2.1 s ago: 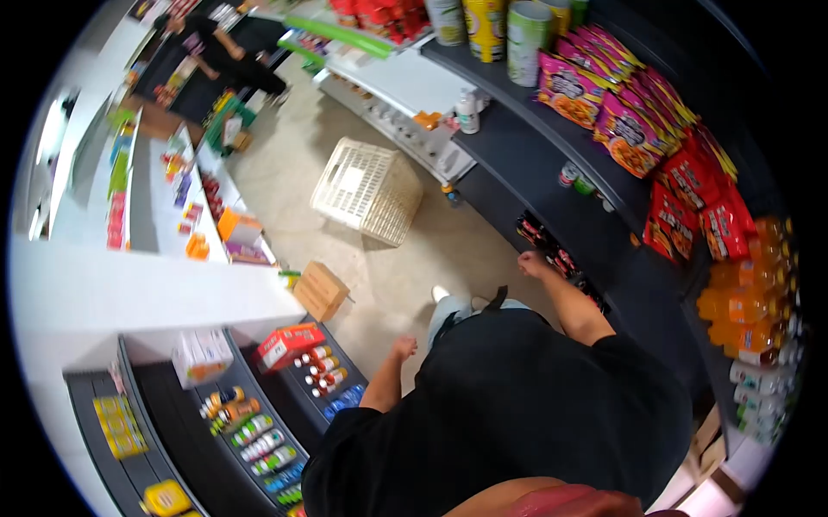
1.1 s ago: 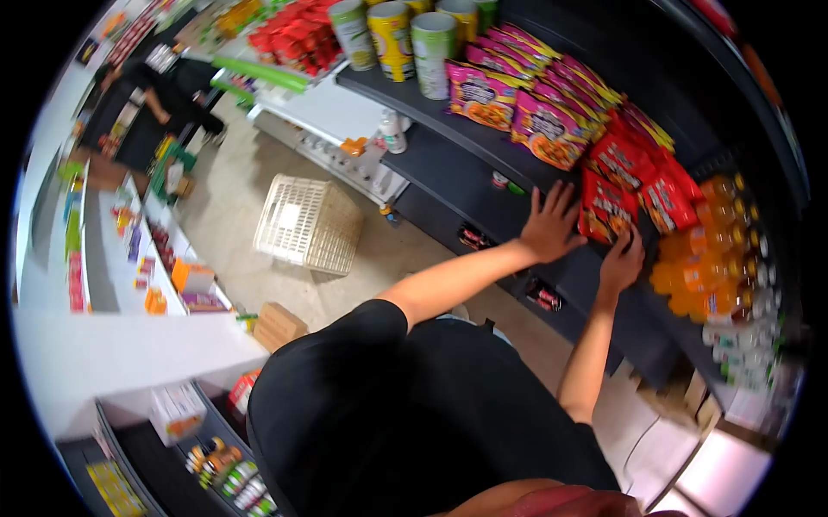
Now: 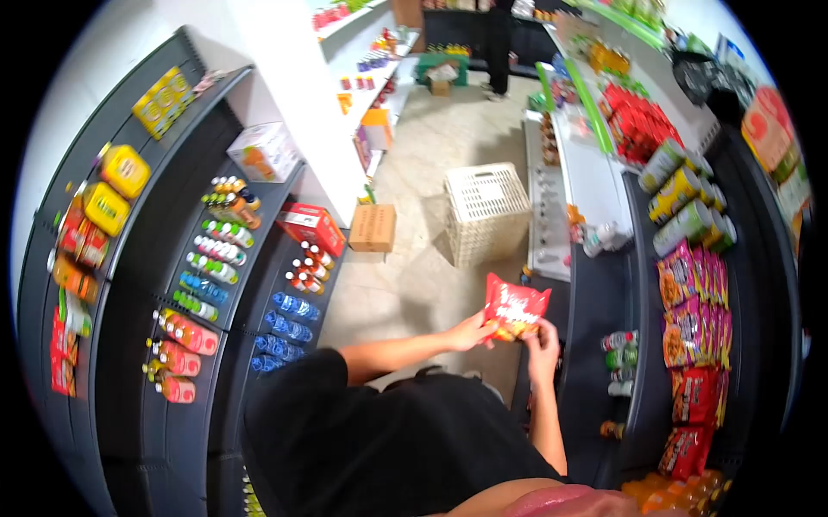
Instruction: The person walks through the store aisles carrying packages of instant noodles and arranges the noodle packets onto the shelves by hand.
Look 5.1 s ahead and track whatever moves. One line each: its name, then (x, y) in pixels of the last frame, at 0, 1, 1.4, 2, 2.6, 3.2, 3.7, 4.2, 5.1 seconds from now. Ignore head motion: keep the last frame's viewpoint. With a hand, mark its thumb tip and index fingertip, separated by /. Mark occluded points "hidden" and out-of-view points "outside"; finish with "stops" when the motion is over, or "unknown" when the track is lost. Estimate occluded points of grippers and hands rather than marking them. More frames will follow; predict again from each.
red instant noodle packet: (515, 308) (267, 373) (229, 331) (203, 330) (219, 407) (220, 484) (187, 487) (57, 380) (61, 374)
left hand: (499, 323)/(504, 315) (261, 395)/(262, 392) (222, 352)/(217, 348) (191, 355)/(180, 351) (213, 427)/(209, 429) (222, 492)/(224, 493) (178, 498)/(173, 499) (65, 417)/(62, 418) (54, 410)/(59, 416)
right hand: (531, 332)/(538, 321) (280, 378)/(272, 369) (241, 331)/(233, 322) (210, 331)/(202, 322) (219, 406)/(210, 398) (205, 481)/(197, 478) (172, 483)/(163, 480) (58, 402)/(49, 394) (66, 399)/(64, 399)

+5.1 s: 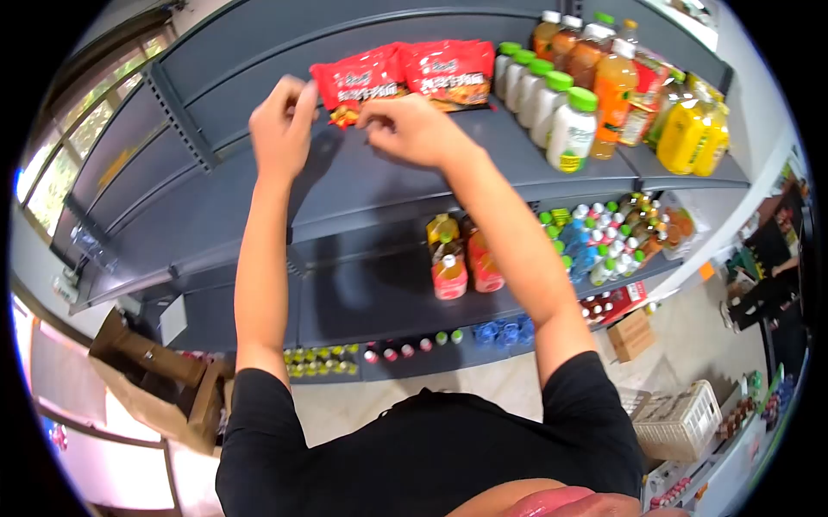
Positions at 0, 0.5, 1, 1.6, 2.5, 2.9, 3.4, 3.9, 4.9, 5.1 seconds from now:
left hand: (313, 95)/(306, 113) (424, 393)/(428, 387) (450, 387)/(460, 381) (429, 464)/(441, 465) outside outside outside unknown
right hand: (377, 129)/(367, 121) (480, 384)/(481, 382) (490, 463)/(492, 461) (459, 470)/(463, 467) outside outside outside outside unknown

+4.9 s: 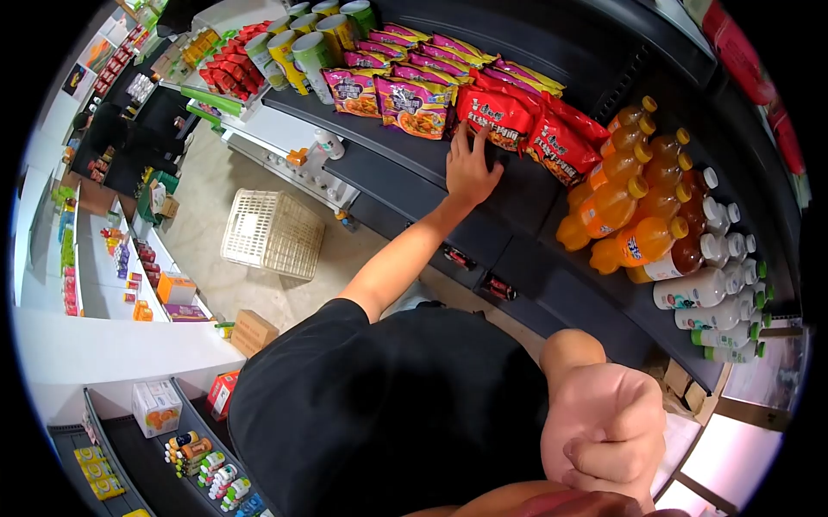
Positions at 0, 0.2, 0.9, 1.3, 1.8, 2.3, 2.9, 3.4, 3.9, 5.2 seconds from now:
red instant noodle packet: (494, 118) (494, 118) (494, 118) (494, 118) (494, 118) (494, 118) (496, 125) (498, 128) (495, 139) outside
left hand: (496, 164)/(486, 126) (495, 162)/(480, 124) (496, 164)/(483, 127) (492, 159)/(468, 119) (493, 162)/(472, 122) (492, 161)/(467, 119) (485, 153)/(457, 116) (479, 155)/(458, 123) (477, 156)/(459, 128) outside
right hand: (585, 498)/(575, 489) (587, 496)/(569, 482) (578, 512)/(561, 498) outside/(566, 507) (583, 511)/outside (573, 401)/(572, 408) (496, 159)/(514, 141) (503, 160)/(516, 143) (512, 161)/(533, 142) (384, 516)/(364, 511)

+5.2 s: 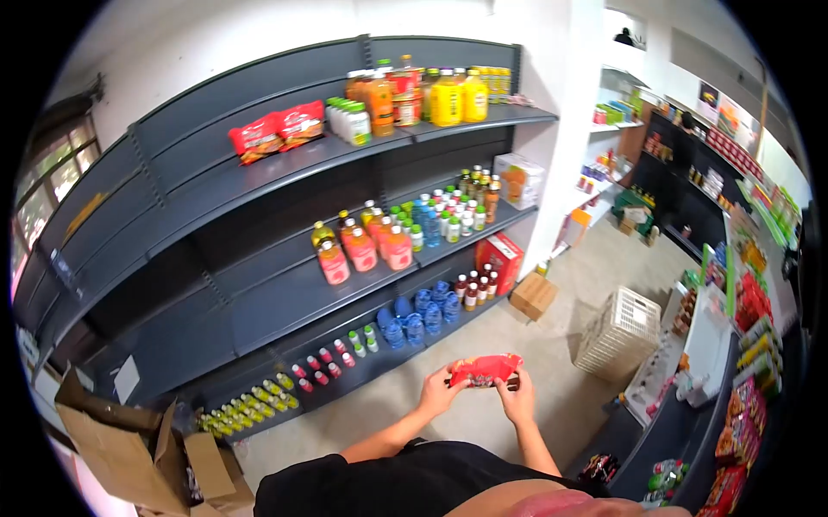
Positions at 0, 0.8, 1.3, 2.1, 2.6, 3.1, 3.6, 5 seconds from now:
red instant noodle packet: (485, 371) (290, 217) (257, 136) (264, 141) stops
left hand: (467, 381)/(460, 365) (277, 234)/(263, 221) (252, 150)/(245, 141) (329, 314)/(335, 310) (336, 377)/(337, 382) (435, 348)/(438, 348) (460, 355)/(458, 358) (695, 459)/(697, 463)
right hand: (495, 382)/(508, 366) (308, 230)/(309, 204) (272, 135)/(275, 129) (302, 169)/(298, 161) (383, 176)/(382, 185) (541, 231)/(542, 246) (634, 263)/(632, 269) (700, 504)/(707, 511)

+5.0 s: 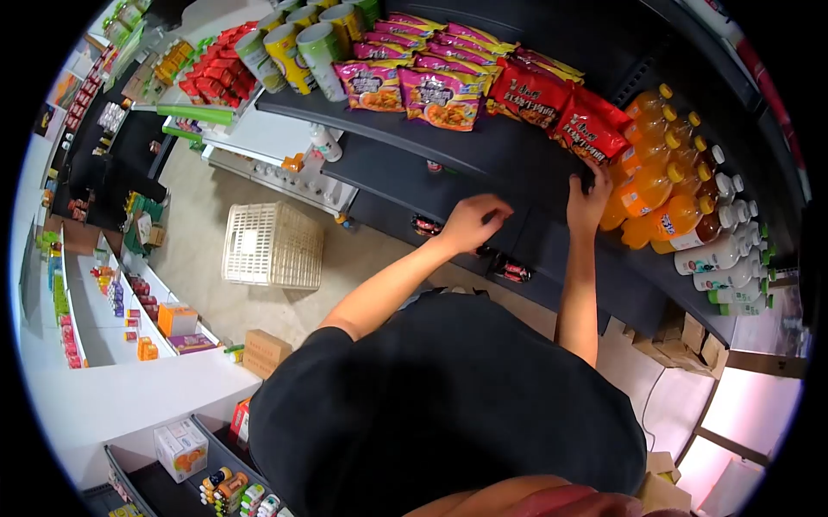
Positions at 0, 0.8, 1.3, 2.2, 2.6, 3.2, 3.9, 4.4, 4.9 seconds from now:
red instant noodle packet: (590, 132) (596, 136) (588, 135) (538, 140) (534, 143) (400, 220) (222, 335) (221, 388) (193, 388)
left hand: (501, 216)/(507, 208) (563, 146)/(559, 134) (563, 143)/(554, 125) (521, 147)/(512, 134) (523, 152)/(509, 134) (401, 238)/(407, 245) (249, 340)/(246, 335) (243, 390)/(246, 391) (209, 395)/(212, 399)
right hand: (572, 175)/(586, 159) (544, 177)/(556, 163) (545, 177)/(555, 164) (559, 154)/(578, 145) (557, 154)/(574, 145) (422, 211)/(426, 190) (225, 314)/(216, 302) (219, 369)/(210, 367) (195, 369)/(191, 369)

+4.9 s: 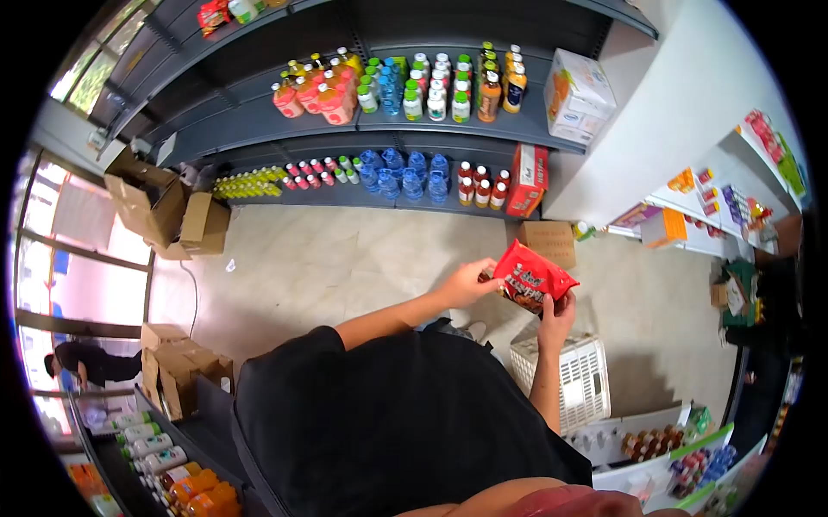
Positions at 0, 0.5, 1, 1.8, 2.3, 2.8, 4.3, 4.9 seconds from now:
red instant noodle packet: (532, 278) (511, 252) (482, 240) (347, 154) (295, 150) (247, 100) hidden (224, 12)
left hand: (501, 283)/(501, 274) (481, 260)/(477, 256) (457, 234)/(453, 235) (329, 170)/(329, 172) (284, 170)/(284, 172) (228, 112)/(224, 110) (217, 30)/(220, 21) (221, 30)/(222, 23)
right hand: (547, 295)/(559, 284) (528, 263)/(534, 249) (495, 259)/(503, 247) (370, 156)/(369, 143) (309, 143)/(307, 135) (267, 103)/(267, 95) (218, 21)/(226, 5) (229, 13)/outside

